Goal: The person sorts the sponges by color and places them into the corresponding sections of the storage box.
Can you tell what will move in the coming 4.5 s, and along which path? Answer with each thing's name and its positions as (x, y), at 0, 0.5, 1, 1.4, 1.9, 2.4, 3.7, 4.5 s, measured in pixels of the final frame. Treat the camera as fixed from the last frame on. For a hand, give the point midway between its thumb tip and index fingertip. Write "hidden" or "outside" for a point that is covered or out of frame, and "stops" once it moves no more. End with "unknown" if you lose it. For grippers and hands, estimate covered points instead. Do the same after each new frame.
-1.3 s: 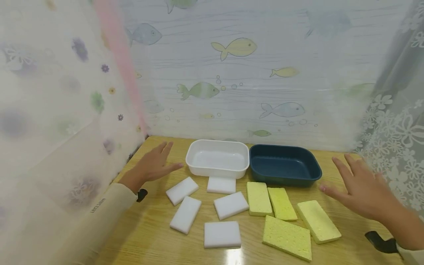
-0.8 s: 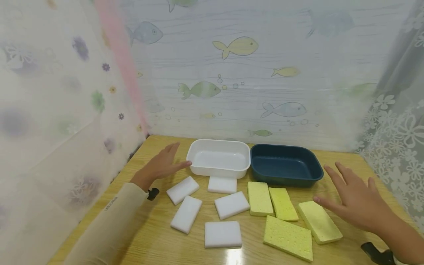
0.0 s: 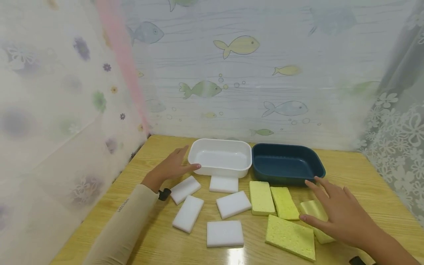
wide yellow sponge: (290, 237) (290, 237) (290, 237) (289, 235) (289, 236) (287, 228) (272, 207) (259, 183)
right hand: (301, 198) (290, 220) (290, 234) (289, 237) (287, 236) (285, 229) (272, 206) (264, 184)

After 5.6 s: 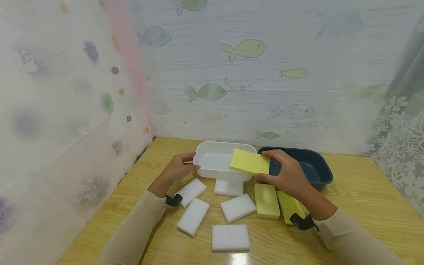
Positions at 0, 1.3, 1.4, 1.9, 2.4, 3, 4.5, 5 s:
wide yellow sponge: (250, 163) (238, 157) (237, 157) (236, 157) (235, 167) stops
right hand: (257, 165) (243, 157) (243, 157) (242, 156) (242, 156) (246, 158) (264, 177) (267, 185)

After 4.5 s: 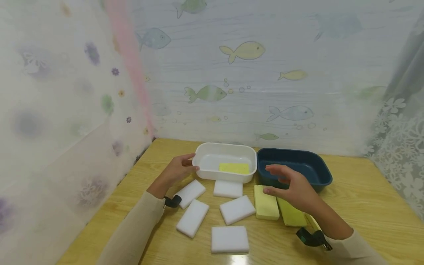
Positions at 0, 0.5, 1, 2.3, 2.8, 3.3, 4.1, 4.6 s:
thick pale yellow sponge: (266, 202) (266, 202) (266, 202) (265, 204) (265, 205) (264, 204) (265, 198) (263, 188)
right hand: (263, 178) (266, 186) (268, 193) (265, 207) (266, 210) (266, 207) (267, 201) (266, 192)

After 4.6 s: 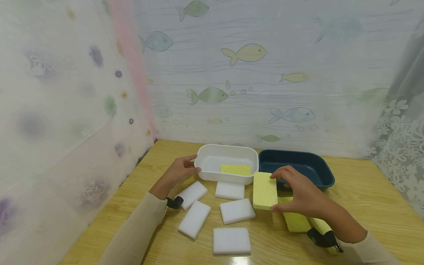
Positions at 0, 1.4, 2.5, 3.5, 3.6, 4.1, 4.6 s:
thick pale yellow sponge: (265, 190) (251, 166) (245, 159) (244, 160) (243, 161) (245, 165) (245, 165)
right hand: (268, 194) (254, 168) (249, 159) (247, 160) (247, 161) (248, 162) (250, 162)

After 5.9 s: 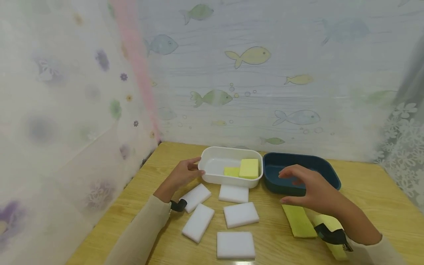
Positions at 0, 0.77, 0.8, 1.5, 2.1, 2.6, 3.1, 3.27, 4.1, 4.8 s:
thin bright yellow sponge: (299, 219) (299, 219) (299, 219) (299, 219) (299, 219) (299, 219) (298, 220) (297, 219) (287, 211) (278, 193)
right hand: (278, 189) (289, 209) (290, 210) (293, 211) (297, 216) (297, 218) (296, 218) (295, 218) (286, 212) (278, 193)

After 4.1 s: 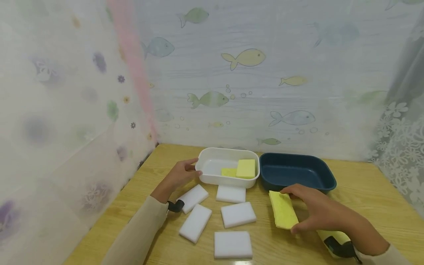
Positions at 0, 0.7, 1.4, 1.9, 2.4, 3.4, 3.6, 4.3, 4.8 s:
thin bright yellow sponge: (284, 210) (275, 191) (262, 178) (257, 170) (252, 166) (248, 166) stops
right hand: (283, 210) (274, 192) (260, 178) (256, 170) (252, 165) (246, 164) stops

